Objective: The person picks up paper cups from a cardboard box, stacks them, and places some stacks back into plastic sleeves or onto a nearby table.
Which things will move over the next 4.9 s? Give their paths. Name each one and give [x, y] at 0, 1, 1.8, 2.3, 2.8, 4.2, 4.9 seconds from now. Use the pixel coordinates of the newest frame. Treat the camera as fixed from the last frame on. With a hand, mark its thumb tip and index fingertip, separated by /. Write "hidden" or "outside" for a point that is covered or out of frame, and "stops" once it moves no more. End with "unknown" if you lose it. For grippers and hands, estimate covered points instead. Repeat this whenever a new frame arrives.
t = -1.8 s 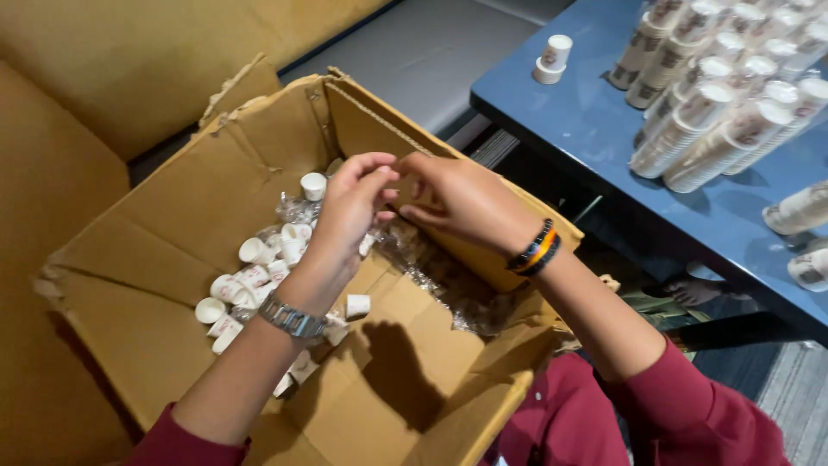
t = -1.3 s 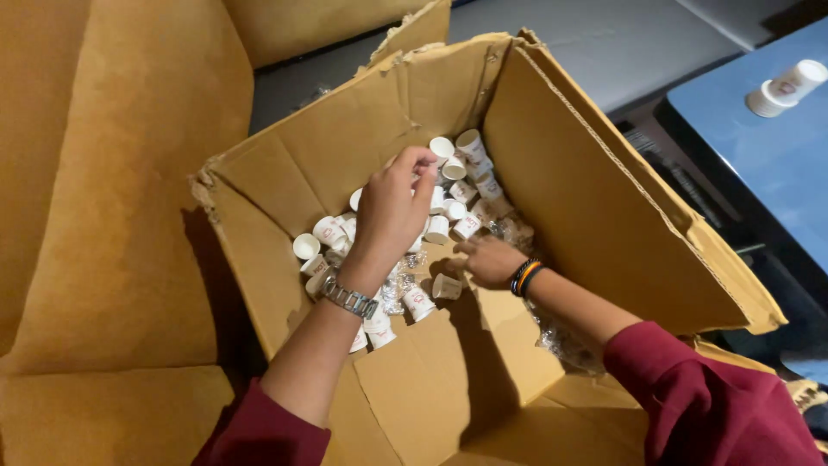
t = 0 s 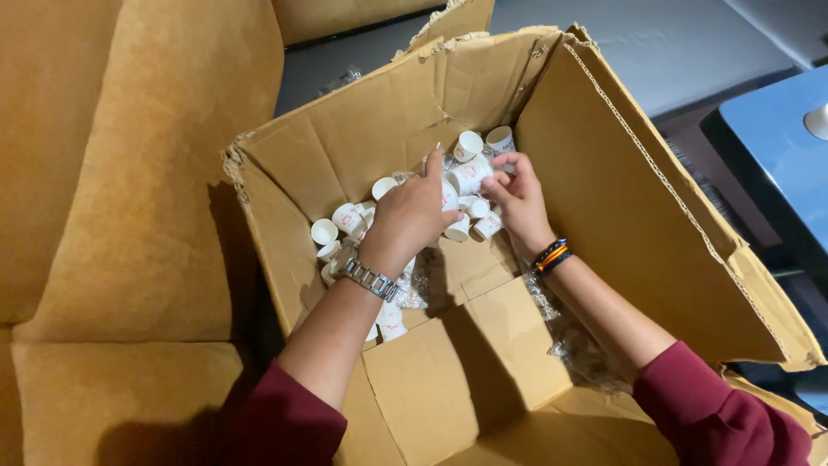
stack of white paper cups: [442, 197] [439, 191] [445, 175] [442, 168] [442, 170] [448, 186] [446, 175]
white paper cup: hidden hidden hidden hidden hidden [476, 186] [462, 135]
left hand: [461, 218]/[433, 151] [446, 211]/[429, 140] [463, 185]/[439, 151] [461, 186]/[423, 126] [458, 186]/[435, 146] [458, 209]/[439, 161] [458, 195]/[421, 120]
right hand: [484, 182]/[489, 168] [485, 153]/[471, 165] [441, 223]/[441, 211] [497, 128]/[500, 115] [460, 157]/[449, 154] [481, 192]/[487, 162] [469, 138]/[466, 118]

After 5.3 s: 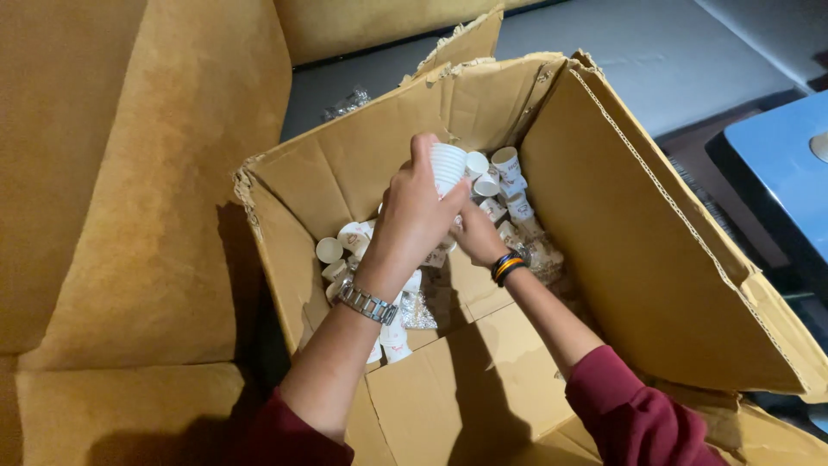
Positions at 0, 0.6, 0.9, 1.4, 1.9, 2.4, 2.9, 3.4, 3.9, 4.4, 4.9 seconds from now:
stack of white paper cups: [444, 171] [446, 178] [451, 186] [453, 193] [474, 197] [486, 209] [504, 214] [493, 227] [499, 236] [482, 236] [475, 228]
white paper cup: hidden hidden [464, 240] [471, 228] [493, 199] [546, 180] [515, 193] hidden hidden hidden hidden
white paper cup: hidden hidden hidden hidden hidden hidden [540, 298] [516, 289] [515, 222] hidden hidden
left hand: [467, 181]/[432, 138] [466, 191]/[433, 147] [469, 200]/[439, 158] [466, 209]/[444, 166] [493, 224]/[468, 164] [504, 254]/[487, 178] [520, 242]/[518, 169] [508, 246]/[492, 201] [491, 267]/[495, 189] [487, 258]/[486, 206] [473, 249]/[474, 201]
right hand: [444, 223]/[445, 198] [479, 259]/[469, 242] [466, 248]/[470, 223] [482, 255]/[476, 241] [500, 217]/[504, 210] [561, 182]/[559, 190] [534, 215]/[536, 213] [523, 325]/[515, 311] [528, 231]/[536, 223] [506, 250]/[503, 239] [506, 215]/[508, 209]

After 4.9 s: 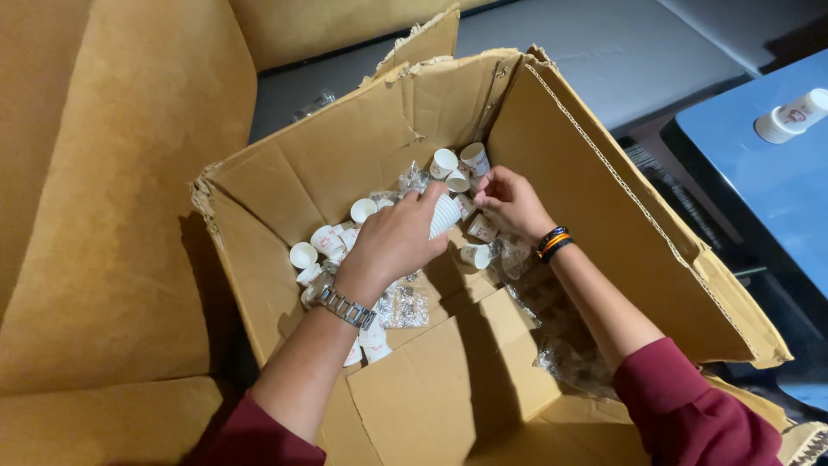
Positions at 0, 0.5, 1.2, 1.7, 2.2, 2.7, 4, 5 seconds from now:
stack of white paper cups: [441, 216] [439, 219] [436, 200] [433, 198] [435, 195] [439, 199] [441, 190] [435, 186]
white paper cup: hidden hidden [460, 211] [451, 174] hidden hidden hidden hidden
left hand: [440, 237]/[438, 191] [439, 240]/[438, 192] [440, 219]/[430, 166] [437, 223]/[427, 169] [439, 220]/[426, 156] [443, 224]/[429, 161] [442, 221]/[436, 150] [440, 217]/[428, 135]
right hand: [476, 204]/[478, 199] [478, 257]/[479, 256] [461, 191]/[456, 206] [467, 177]/[471, 172] [462, 174]/[461, 192] [443, 262]/[458, 244] [416, 274]/[412, 271] [507, 254]/[512, 241]

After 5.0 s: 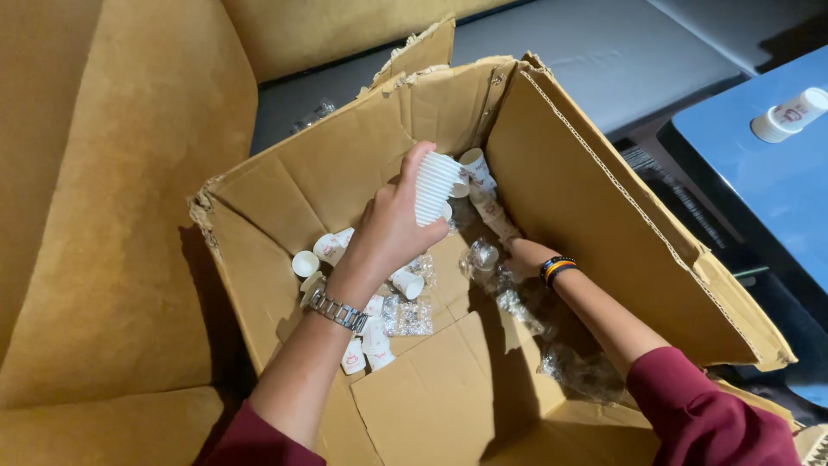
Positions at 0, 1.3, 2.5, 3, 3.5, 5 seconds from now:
stack of white paper cups: [432, 189] [437, 195] [443, 204] [441, 205] [462, 225] [552, 205]
clear plastic sleeve: [502, 285] [502, 285] [502, 285] [497, 238] [625, 192] [467, 186]
left hand: [438, 220]/[425, 139] [440, 218]/[437, 154] [442, 232]/[441, 162] [454, 225]/[438, 151] [484, 216]/[457, 154] [453, 192]/[411, 175]
right hand: [506, 256]/[511, 244] [482, 152]/[442, 174] [485, 245]/[480, 243] [487, 253]/[491, 248] [511, 201]/[523, 167] [555, 204]/[603, 164]

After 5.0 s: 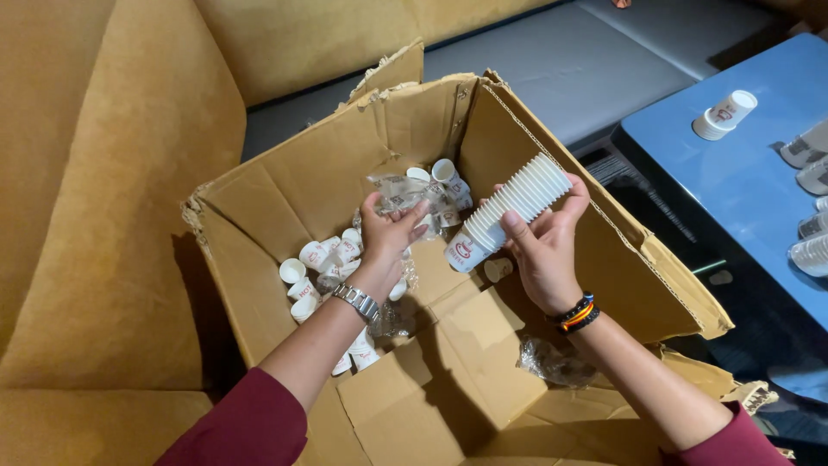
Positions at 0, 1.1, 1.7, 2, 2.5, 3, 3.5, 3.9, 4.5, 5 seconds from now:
stack of white paper cups: [507, 212] [466, 272] [438, 224] [455, 215] [459, 208] [464, 209] [455, 217] [467, 188] [469, 239] [447, 275]
clear plastic sleeve: [411, 197] [438, 189] [387, 164] [393, 156] [418, 163] [456, 192] [462, 219] [477, 199] [485, 230] [448, 274]
left hand: [423, 207]/[385, 192] [457, 197]/[471, 218] [428, 187]/[444, 191] [437, 183]/[458, 186] [484, 237]/[487, 224] [485, 218]/[475, 191] [454, 204]/[463, 195] [495, 248]/[487, 236] [467, 262]/[478, 207] [482, 227]/[447, 201]
right hand: [509, 212]/[550, 173] [494, 303]/[456, 252] [461, 273]/[470, 264] [498, 251]/[504, 218] [482, 233]/[480, 195] [472, 237]/[474, 206] [479, 234]/[480, 231] [500, 224]/[500, 220] [505, 218]/[506, 222] [462, 265]/[473, 211]

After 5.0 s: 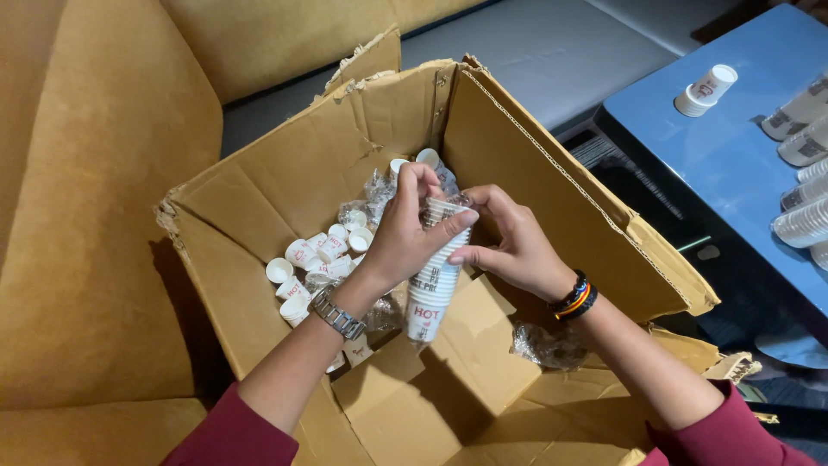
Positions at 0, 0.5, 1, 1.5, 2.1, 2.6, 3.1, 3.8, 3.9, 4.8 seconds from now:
stack of white paper cups: [435, 269] [451, 276] [459, 253] [510, 209] outside outside outside hidden hidden hidden
clear plastic sleeve: [435, 269] [451, 276] [459, 253] [510, 209] outside outside outside hidden hidden hidden
white paper cup: hidden hidden hidden hidden hidden hidden hidden [466, 237] [449, 218] [428, 220]
left hand: [471, 217]/[434, 191] [474, 224]/[456, 190] [434, 199]/[446, 212] [467, 198]/[492, 208] outside outside [539, 255]/[526, 232] [427, 215]/[412, 195] [429, 195]/[403, 174] [433, 241]/[417, 184]
right hand: [453, 256]/[462, 200] [470, 242]/[472, 207] [461, 225]/[453, 199] [506, 251]/[517, 202] outside outside [543, 254]/[544, 240] [486, 244]/[484, 239] [471, 233]/[463, 221] [473, 258]/[459, 245]

